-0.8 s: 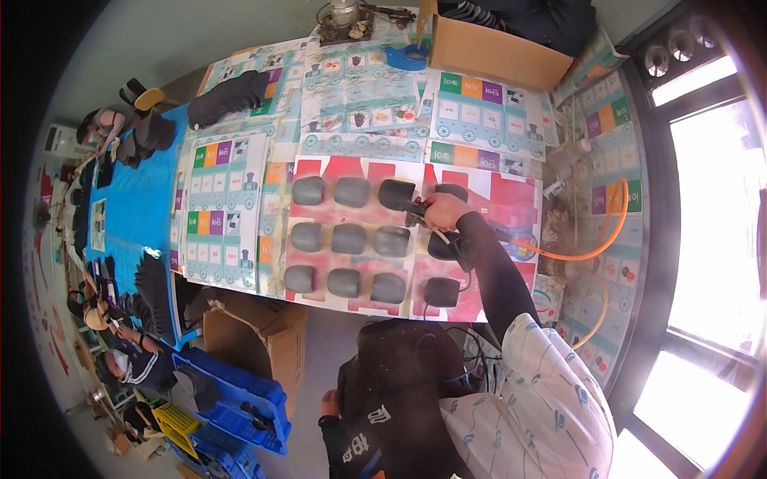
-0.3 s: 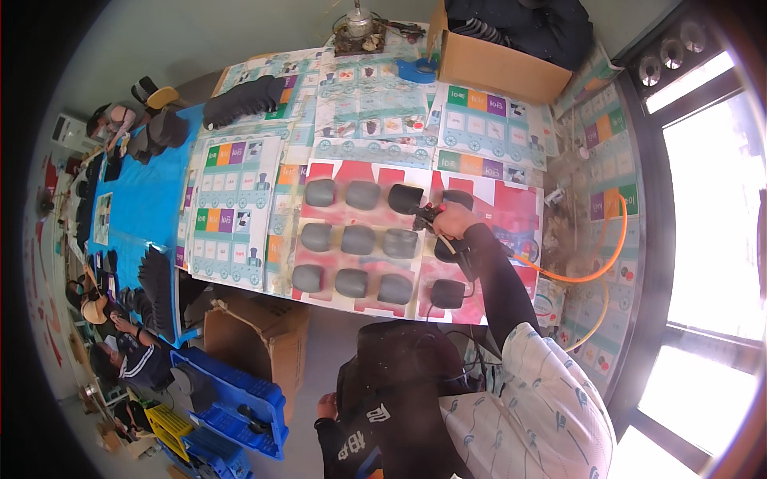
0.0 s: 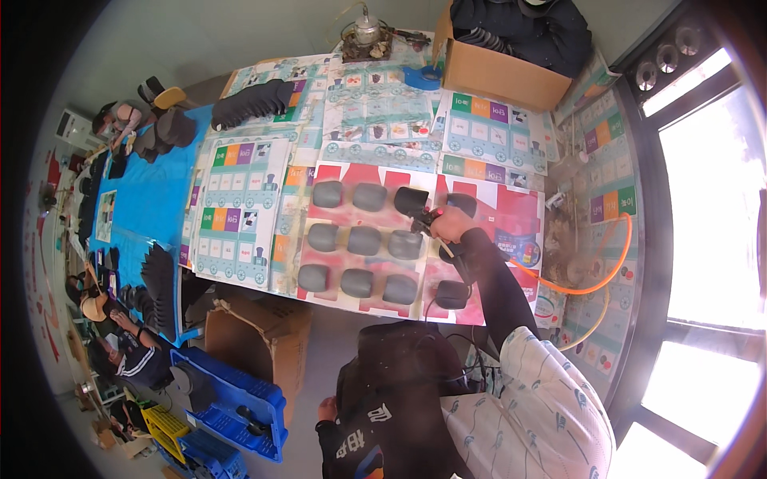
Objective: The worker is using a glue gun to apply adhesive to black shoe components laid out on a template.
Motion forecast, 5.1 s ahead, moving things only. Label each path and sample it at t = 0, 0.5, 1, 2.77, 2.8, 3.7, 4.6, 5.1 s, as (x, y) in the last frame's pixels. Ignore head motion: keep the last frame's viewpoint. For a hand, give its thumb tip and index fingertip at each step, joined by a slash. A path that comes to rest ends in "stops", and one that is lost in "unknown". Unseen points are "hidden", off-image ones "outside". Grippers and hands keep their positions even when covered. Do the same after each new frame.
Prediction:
glue spray gun with orange hose: (427, 222) (431, 222) (442, 210) (431, 203) (428, 205) (428, 211) (439, 213) (429, 216)
left hand: (333, 395)/(337, 393) (338, 397)/(341, 393) (337, 394)/(343, 396) (345, 398)/(350, 399) stops
right hand: (436, 227)/(439, 228) (437, 226)/(440, 224) (444, 221)/(446, 216) (435, 203)/(432, 197) (433, 204)/(431, 197) (430, 211)/(428, 207) (445, 210)/(443, 204) (435, 217)/(432, 211)

